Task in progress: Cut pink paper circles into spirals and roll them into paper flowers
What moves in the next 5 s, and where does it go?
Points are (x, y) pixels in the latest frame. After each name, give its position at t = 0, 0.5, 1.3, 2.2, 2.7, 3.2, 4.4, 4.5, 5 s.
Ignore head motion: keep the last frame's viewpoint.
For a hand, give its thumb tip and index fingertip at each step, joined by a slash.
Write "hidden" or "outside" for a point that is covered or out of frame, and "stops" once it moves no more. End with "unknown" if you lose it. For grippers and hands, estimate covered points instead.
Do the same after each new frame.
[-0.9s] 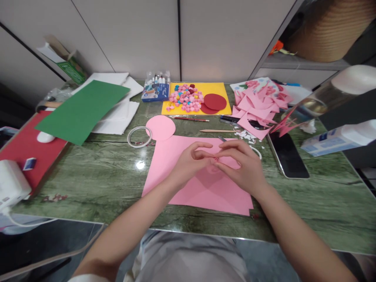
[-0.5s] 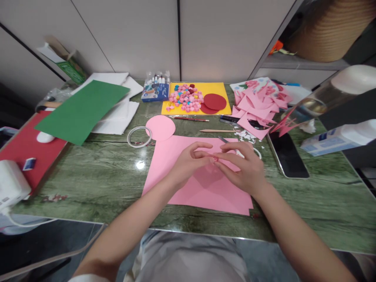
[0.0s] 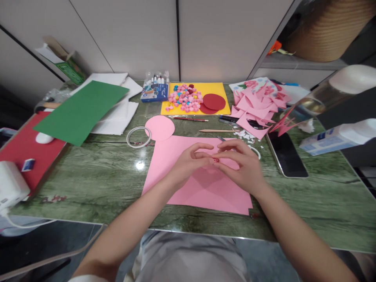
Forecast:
right hand: (217, 162)/(212, 157) (217, 163)/(213, 157) (214, 164)/(218, 165) (215, 163)/(207, 161) (215, 161)/(218, 164) (214, 166)/(207, 161) (215, 163)/(208, 159) (215, 161)/(209, 159) (215, 162)/(213, 157)

